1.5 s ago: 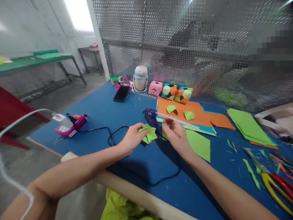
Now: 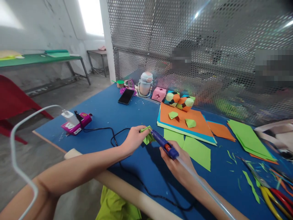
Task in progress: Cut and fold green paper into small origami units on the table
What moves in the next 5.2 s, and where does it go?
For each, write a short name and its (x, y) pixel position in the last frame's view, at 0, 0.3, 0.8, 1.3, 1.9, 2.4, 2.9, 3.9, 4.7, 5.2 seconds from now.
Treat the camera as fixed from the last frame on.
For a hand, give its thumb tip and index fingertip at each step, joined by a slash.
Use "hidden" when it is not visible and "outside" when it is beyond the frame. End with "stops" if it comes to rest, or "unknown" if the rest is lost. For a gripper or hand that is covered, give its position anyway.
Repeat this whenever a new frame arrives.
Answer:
blue hot glue gun: (166, 145) (166, 146) (163, 146) (166, 146) (165, 146) (173, 145) (160, 121) (155, 121) stops
folded green origami piece: (148, 136) (148, 136) (148, 137) (149, 136) (148, 136) (149, 136) (150, 137) (151, 140) (152, 141) (152, 143)
left hand: (150, 130)/(152, 134) (150, 131)/(152, 135) (149, 131)/(152, 136) (150, 131)/(152, 136) (150, 132)/(153, 136) (151, 131)/(152, 134) (152, 132)/(153, 135) (154, 134)/(153, 136) (151, 139)/(153, 139) (152, 135)/(153, 138)
right hand: (162, 149)/(162, 147) (162, 150)/(162, 147) (163, 151)/(162, 147) (163, 150)/(163, 147) (164, 151)/(163, 147) (166, 147)/(169, 151) (155, 124)/(153, 124) (156, 137)/(157, 139) stops

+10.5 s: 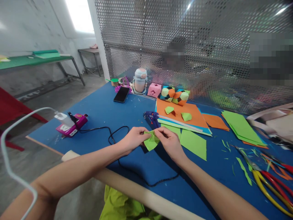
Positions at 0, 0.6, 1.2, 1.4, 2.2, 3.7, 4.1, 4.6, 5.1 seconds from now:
blue hot glue gun: (151, 117) (151, 117) (174, 134) (169, 145) (164, 145) stops
left hand: (153, 135)/(151, 138) (148, 132)/(149, 134) stops
right hand: (157, 131)/(155, 134) (151, 122)/(152, 120) (167, 137)/(166, 138) (163, 149)/(167, 145) (162, 149)/(164, 147) (163, 151)/(165, 149) stops

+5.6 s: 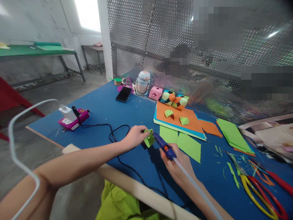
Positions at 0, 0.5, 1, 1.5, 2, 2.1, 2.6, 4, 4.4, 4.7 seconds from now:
blue hot glue gun: (164, 146) (175, 137) (152, 113) (147, 116) stops
folded green origami piece: (149, 138) (149, 134) (149, 133) (151, 135) (153, 141) (153, 142) (154, 143) (152, 145) stops
left hand: (149, 133)/(149, 138) (149, 129)/(148, 133) (148, 127)/(148, 130) (150, 130)/(150, 133) (155, 136)/(154, 137) (155, 135)/(154, 137) (155, 137)/(154, 137) (155, 137)/(154, 140) (151, 137)/(152, 141) (151, 138)/(152, 139)
right hand: (162, 151)/(164, 150) (168, 139)/(166, 150) (148, 115)/(148, 117) (161, 128)/(158, 128) (156, 137)/(157, 140) (156, 137)/(156, 139) (157, 139)/(156, 139) (156, 139)/(155, 143) stops

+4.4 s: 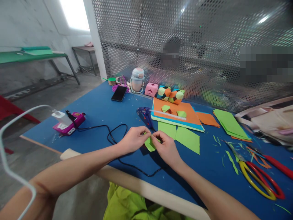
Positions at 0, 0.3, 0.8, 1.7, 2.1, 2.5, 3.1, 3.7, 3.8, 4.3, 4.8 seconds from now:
folded green origami piece: (150, 143) (150, 141) (150, 141) (150, 141) (151, 143) (167, 153) (202, 144) (211, 140) (211, 140) (211, 143) (214, 146)
folded green origami piece: (182, 114) (182, 114) (182, 114) (182, 114) (182, 114) (182, 114) (182, 114) (185, 121) (186, 123) (190, 133) (199, 141)
left hand: (149, 134)/(151, 138) (149, 135)/(151, 136) (150, 134)/(153, 135) (148, 136)/(150, 139) (151, 137)/(149, 140) (161, 152)/(166, 155) (193, 147)/(203, 136) (189, 116)/(186, 112) (188, 117)/(186, 113) (195, 130)/(193, 127) (201, 145)/(198, 136)
right hand: (152, 136)/(152, 141) (153, 135)/(152, 139) (154, 134)/(152, 138) (154, 136)/(152, 139) (153, 138)/(152, 142) (173, 143)/(162, 142) (210, 149)/(201, 139) (216, 140)/(214, 138) (216, 141)/(214, 139) (217, 143)/(213, 140) (220, 146)/(214, 141)

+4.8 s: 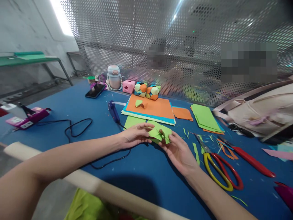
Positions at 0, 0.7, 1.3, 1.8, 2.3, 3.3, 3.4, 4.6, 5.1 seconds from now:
folded green origami piece: (165, 136) (162, 135) (160, 135) (160, 137) (159, 139) (161, 139) (162, 135) stops
folded green origami piece: (155, 132) (148, 128) (149, 128) (150, 132) (148, 137) (150, 136) (153, 133) stops
left hand: (152, 135)/(153, 127) (146, 125)/(146, 118) (150, 130)/(150, 120) (155, 137)/(154, 128) (156, 145)/(157, 131) (156, 141)/(158, 129) (154, 138)/(159, 128) (156, 137)/(157, 124) (159, 138)/(153, 129)
right hand: (169, 134)/(167, 131) (165, 137)/(165, 130) (161, 137)/(160, 129) (164, 139)/(160, 131) (162, 141)/(158, 135) (161, 140)/(160, 132) (163, 140)/(166, 132) (161, 141)/(163, 129) (163, 138)/(165, 128)

